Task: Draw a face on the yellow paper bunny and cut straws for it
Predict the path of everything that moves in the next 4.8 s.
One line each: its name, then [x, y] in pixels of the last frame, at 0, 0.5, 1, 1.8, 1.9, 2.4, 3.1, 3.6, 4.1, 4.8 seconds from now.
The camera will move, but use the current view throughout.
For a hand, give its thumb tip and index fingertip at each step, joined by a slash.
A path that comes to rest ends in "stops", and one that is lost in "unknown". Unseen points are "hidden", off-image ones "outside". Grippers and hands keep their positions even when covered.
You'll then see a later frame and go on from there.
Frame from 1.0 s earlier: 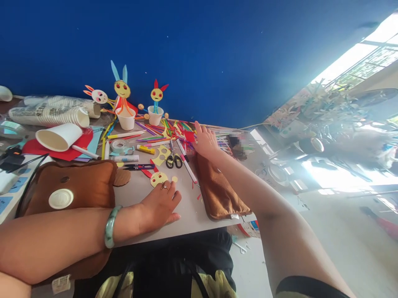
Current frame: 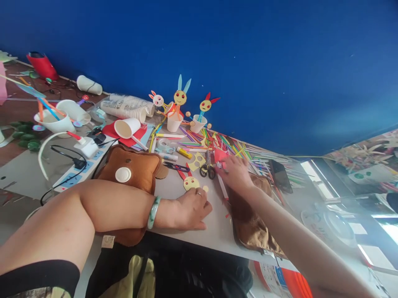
white marker with black cap: [139, 143] [138, 141] [207, 158] [225, 218] [227, 218] [228, 221] [261, 213] [259, 210] [246, 184] [243, 195]
right hand: [217, 166]/[219, 164] [141, 146]/[147, 146] [214, 157]/[213, 155] [234, 215]/[232, 215] [224, 215]/[222, 217] [218, 212]/[217, 216] [250, 208]/[248, 216] [245, 203]/[242, 200] [235, 180]/[232, 177] [236, 195]/[234, 197]

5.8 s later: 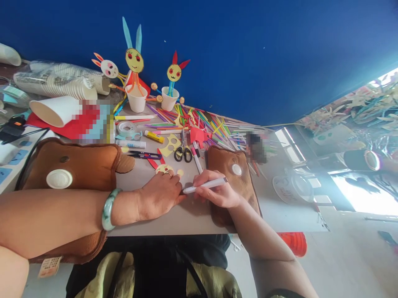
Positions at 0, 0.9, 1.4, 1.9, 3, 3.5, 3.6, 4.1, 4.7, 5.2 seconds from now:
white marker with black cap: [205, 185] [222, 150] [204, 152] stops
white marker with pink end: [198, 164] [198, 164] [199, 179] [201, 197] [227, 175] [202, 176] [202, 177] stops
pink marker cap: hidden hidden hidden [185, 196] [182, 198] [183, 200] [184, 201] [184, 202] [184, 204] [183, 206]
left hand: [185, 196]/[179, 188] [186, 203]/[175, 189] [184, 200]/[176, 189] [186, 199]/[175, 189] [176, 196]/[174, 193] [182, 198]/[178, 191] [183, 198]/[178, 192] [181, 200]/[177, 194] [179, 200]/[173, 196] [180, 204]/[179, 190]
right hand: [197, 189]/[197, 189] [219, 151]/[216, 146] [203, 164]/[205, 166] [205, 199]/[205, 198] [221, 169]/[216, 169] [192, 174]/[192, 174] [191, 174]/[192, 175] [190, 176]/[191, 176] stops

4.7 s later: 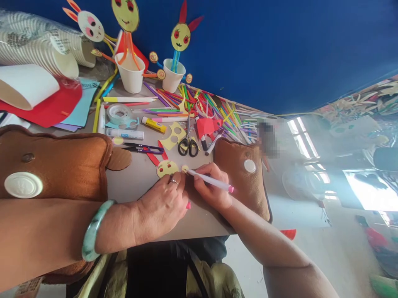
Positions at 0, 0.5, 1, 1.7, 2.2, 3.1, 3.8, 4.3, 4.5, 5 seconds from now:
white marker with pink end: [211, 180] [209, 179] [208, 177] [210, 177] [211, 177] [212, 177] [218, 176] [233, 176] [233, 176] [234, 181]
left hand: [184, 201]/[177, 195] [184, 204]/[183, 188] [183, 205]/[181, 190] [182, 205]/[181, 191] [182, 204]/[180, 191] [181, 204]/[178, 192] [181, 204]/[177, 194] [187, 199]/[178, 195] [187, 199]/[179, 194] [190, 207]/[182, 196]
right hand: [196, 174]/[198, 176] [194, 174]/[194, 175] [194, 172]/[195, 174] [196, 173]/[197, 175] [196, 172]/[197, 175] [198, 172]/[200, 176] [203, 170]/[206, 173] [220, 167]/[222, 164] [220, 167]/[222, 163] [222, 162]/[218, 157]

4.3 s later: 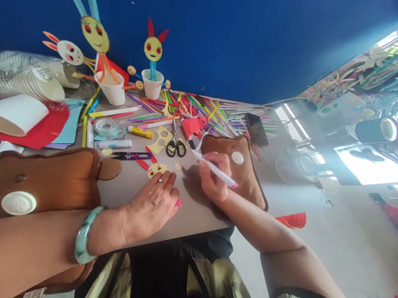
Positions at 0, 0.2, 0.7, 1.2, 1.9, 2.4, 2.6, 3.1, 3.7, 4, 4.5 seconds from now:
white marker with pink end: [215, 169] [215, 169] [217, 174] [147, 160] [104, 142] [146, 152] [185, 166] [195, 179] stops
pink marker cap: [178, 203] [178, 202] [181, 205] [184, 211] [186, 211] [186, 215] [187, 222] [184, 214] stops
small yellow paper circle: [106, 152] [106, 152] [106, 152] hidden hidden hidden hidden hidden [179, 177] stops
left hand: [178, 198]/[170, 195] [178, 197]/[171, 194] [182, 205]/[174, 196] [184, 211]/[181, 198] [184, 214]/[177, 201] [184, 216]/[180, 203] [186, 222]/[180, 211] [184, 213]/[179, 201] [180, 209]/[175, 200] [178, 209]/[172, 203] [178, 208]/[170, 205]
right hand: [202, 162]/[204, 160] [203, 162]/[204, 159] [204, 158]/[201, 153] [133, 161]/[131, 158] [106, 147]/[95, 138] [138, 159]/[134, 149] [171, 171]/[176, 162] [179, 181]/[189, 171] [179, 180]/[190, 172] [180, 178]/[188, 171] [182, 176]/[186, 168]

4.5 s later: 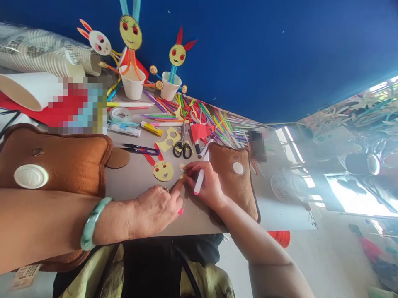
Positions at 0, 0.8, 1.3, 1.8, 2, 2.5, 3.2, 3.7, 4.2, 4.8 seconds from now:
white marker with pink end: [199, 182] [209, 185] [208, 185] stops
left hand: [178, 207]/[170, 203] [180, 210]/[171, 204] [172, 206]/[172, 200] [176, 205]/[178, 194] [177, 206]/[177, 195] [179, 207]/[179, 198] [180, 208]/[178, 199] stops
right hand: [186, 176]/[192, 169] [195, 180]/[195, 180] stops

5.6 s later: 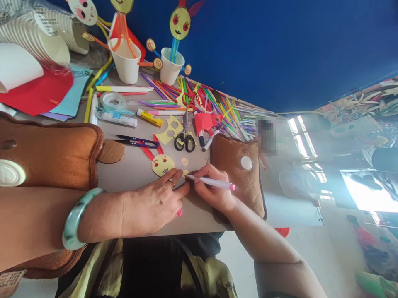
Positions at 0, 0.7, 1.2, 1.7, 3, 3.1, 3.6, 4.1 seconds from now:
white marker with pink end: [212, 182] [212, 181] [213, 182] [213, 182] [214, 180] [214, 180] [235, 176] [234, 177]
pink marker cap: [179, 213] [179, 212] [179, 212] [180, 211] [179, 211] [179, 211] [182, 209] [185, 186]
left hand: [182, 209]/[179, 199] [180, 208]/[179, 198] [181, 207]/[180, 198] [180, 205]/[179, 197] [182, 205]/[180, 195] [182, 205]/[181, 194] [183, 207]/[177, 200] [192, 192]/[189, 190]
right hand: [197, 178]/[198, 180] [198, 176]/[198, 179] [198, 178]/[199, 180] [198, 178]/[199, 180] [200, 177]/[201, 180] [200, 177]/[201, 180] [217, 168]/[219, 171] [227, 174]/[221, 176]

